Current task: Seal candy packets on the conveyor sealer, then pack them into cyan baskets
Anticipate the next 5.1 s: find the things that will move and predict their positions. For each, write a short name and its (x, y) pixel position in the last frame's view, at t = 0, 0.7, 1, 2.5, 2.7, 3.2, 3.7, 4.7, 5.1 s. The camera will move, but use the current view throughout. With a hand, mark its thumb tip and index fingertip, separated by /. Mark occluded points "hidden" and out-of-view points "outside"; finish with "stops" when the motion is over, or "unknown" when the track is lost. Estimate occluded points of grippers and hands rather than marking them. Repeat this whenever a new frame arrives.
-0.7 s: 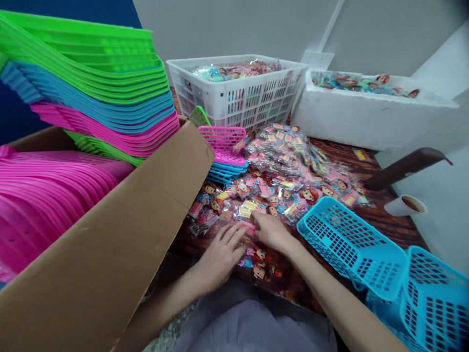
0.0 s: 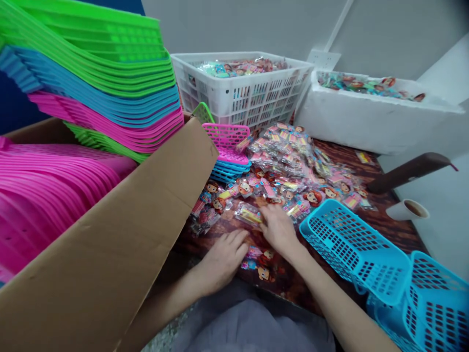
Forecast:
pink candy packet: hidden hidden hidden (264, 199) (266, 194) (255, 224) (257, 230) hidden hidden
left hand: (235, 258)/(248, 250) (233, 258)/(246, 248) (236, 259)/(250, 241) (241, 257)/(252, 247) (242, 255)/(255, 243) (240, 255)/(250, 250) stops
right hand: (260, 224)/(259, 219) (248, 240)/(247, 240) (228, 191)/(222, 188) (250, 243)/(247, 252) (260, 203)/(258, 209) (268, 204)/(260, 192) (267, 217)/(261, 211) (255, 209)/(254, 191) (255, 236)/(248, 224)

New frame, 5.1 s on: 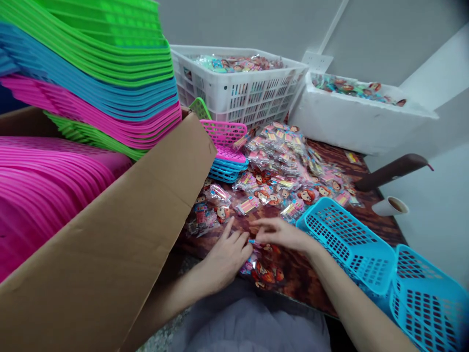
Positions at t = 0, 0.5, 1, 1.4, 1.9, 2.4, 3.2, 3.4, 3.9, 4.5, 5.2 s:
doll-print candy packet: hidden hidden (208, 221) (208, 221) (208, 221) (208, 221) (239, 210) hidden hidden hidden hidden
left hand: (241, 257)/(250, 250) (239, 260)/(255, 244) (242, 259)/(252, 246) (245, 260)/(258, 239) (243, 261)/(251, 250) (244, 265)/(252, 253) (245, 262)/(250, 250) (248, 263)/(251, 246) (245, 265)/(259, 240) (244, 265)/(256, 245) (247, 268)/(254, 244)
right hand: (253, 235)/(246, 222) (255, 212)/(253, 211) (251, 238)/(251, 241) (209, 214)/(203, 217) (240, 206)/(234, 201) (260, 248)/(248, 234) (248, 219)/(239, 213) (258, 239)/(251, 230) (220, 201)/(223, 193) (286, 210)/(273, 206) (255, 237)/(251, 236)

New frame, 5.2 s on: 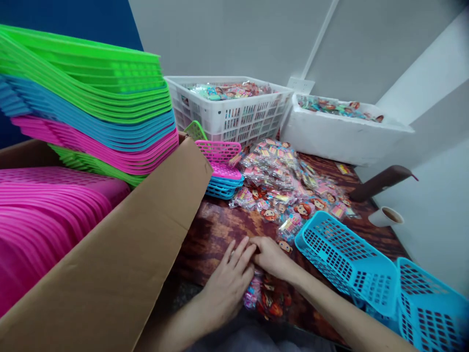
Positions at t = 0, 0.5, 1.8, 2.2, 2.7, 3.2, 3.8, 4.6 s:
bunch of candy packets: (261, 295) (261, 295) (261, 295) (261, 295) (261, 295) (254, 285) (243, 275) (399, 254)
clear candy packet: (243, 199) (240, 199) (246, 207) (240, 219) (247, 242) hidden hidden hidden
left hand: (248, 293)/(254, 265) (246, 289)/(257, 258) (243, 293)/(255, 267) (241, 288)/(255, 258) (242, 290)/(254, 264) (237, 283)/(255, 247) (233, 264)/(228, 243) (313, 226)/(303, 219)
right hand: (255, 257)/(251, 256) (244, 197)/(239, 193) (255, 232)/(255, 241) (250, 214)/(246, 213) (253, 237)/(244, 234) (246, 312)/(244, 272) (238, 300)/(240, 250) (390, 269)/(381, 241)

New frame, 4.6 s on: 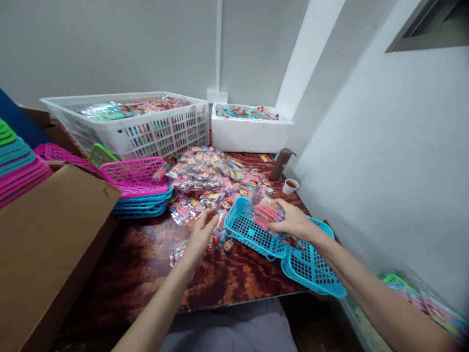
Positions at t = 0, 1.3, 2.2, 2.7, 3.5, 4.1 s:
cyan plastic basket: (314, 259) (314, 259) (314, 259) (314, 259) (314, 259) (314, 249)
bunch of candy packets: (270, 214) (253, 234) (249, 235) (251, 235) (244, 231) (253, 231)
left hand: (219, 215)/(219, 211) (225, 227)/(230, 212) (226, 224)/(228, 214) (224, 227)/(227, 215) (225, 228)/(228, 219) (227, 230)/(234, 215)
right hand: (270, 226)/(268, 208) (251, 238)/(243, 230) (244, 233)/(235, 226) (252, 221)/(248, 223) (248, 227)/(240, 223) (299, 272)/(293, 251)

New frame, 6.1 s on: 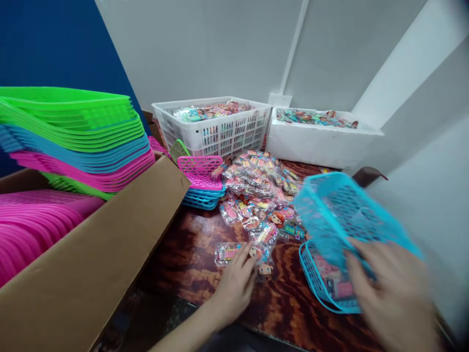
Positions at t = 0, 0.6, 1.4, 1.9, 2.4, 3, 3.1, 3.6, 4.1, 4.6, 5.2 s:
cyan plastic basket: (339, 279) (339, 279) (394, 285) stops
cyan plastic basket: (352, 223) (203, 169) (201, 172) (205, 174) stops
bunch of candy packets: (337, 279) (337, 279) (386, 287) stops
red-haired doll candy packet: (234, 254) (234, 254) (234, 254) (241, 249) (247, 258) (273, 286) stops
yellow candy packet: hidden hidden hidden hidden (288, 248) (277, 269) (283, 271) hidden hidden hidden hidden
pink and blue candy packet: hidden hidden hidden hidden hidden (260, 246) (260, 246) (260, 246) (252, 257) hidden hidden
left hand: (251, 275)/(264, 257) (236, 269)/(246, 254) (216, 204)/(216, 194) (239, 251)/(240, 242) (249, 253)/(243, 249) (255, 272)/(261, 266) (248, 274)/(253, 258) (234, 284)/(241, 254) (238, 289)/(247, 278) (242, 287)/(249, 291) (242, 274)/(252, 271)
right hand: (329, 245)/(323, 237) (218, 192)/(220, 170) outside/(401, 319) (270, 239)/(261, 233) (280, 241)/(284, 243) (273, 269)/(272, 271) (276, 270)/(276, 272) (246, 289)/(238, 270) (261, 245)/(248, 235) (253, 245)/(253, 227) (292, 219)/(281, 209)

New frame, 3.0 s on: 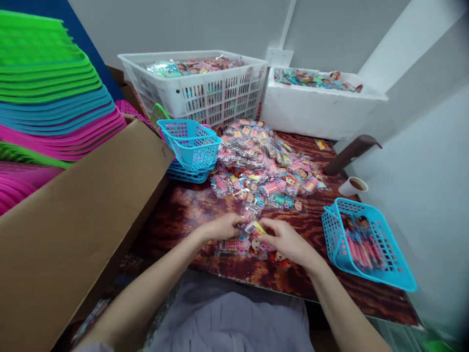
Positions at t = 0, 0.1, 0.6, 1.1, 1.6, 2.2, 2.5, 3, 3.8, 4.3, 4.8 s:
pink and blue candy packet: (251, 213) (251, 213) (251, 213) (241, 225) hidden hidden hidden hidden hidden hidden hidden
pink candy packet: hidden hidden hidden hidden hidden hidden hidden (280, 203) (246, 232) hidden hidden
blue and pink candy packet: hidden hidden hidden hidden hidden hidden hidden hidden (265, 201) (262, 196) (271, 213)
left hand: (244, 237)/(249, 232) (237, 240)/(241, 226) (224, 249)/(230, 223) (227, 252)/(236, 243) (231, 251)/(238, 254) (231, 240)/(241, 237) (227, 247)/(236, 248) (232, 244)/(240, 246) (232, 245)/(238, 245) (239, 246)/(246, 246) (234, 248)/(244, 249)
right hand: (260, 235)/(259, 236) (263, 235)/(263, 237) (235, 252)/(228, 237) (250, 214)/(238, 206) (242, 215)/(243, 198) (281, 189)/(272, 181) (283, 208)/(280, 206) (281, 209)/(287, 200) (256, 237)/(251, 231) (263, 205)/(261, 203) (283, 199)/(280, 196)

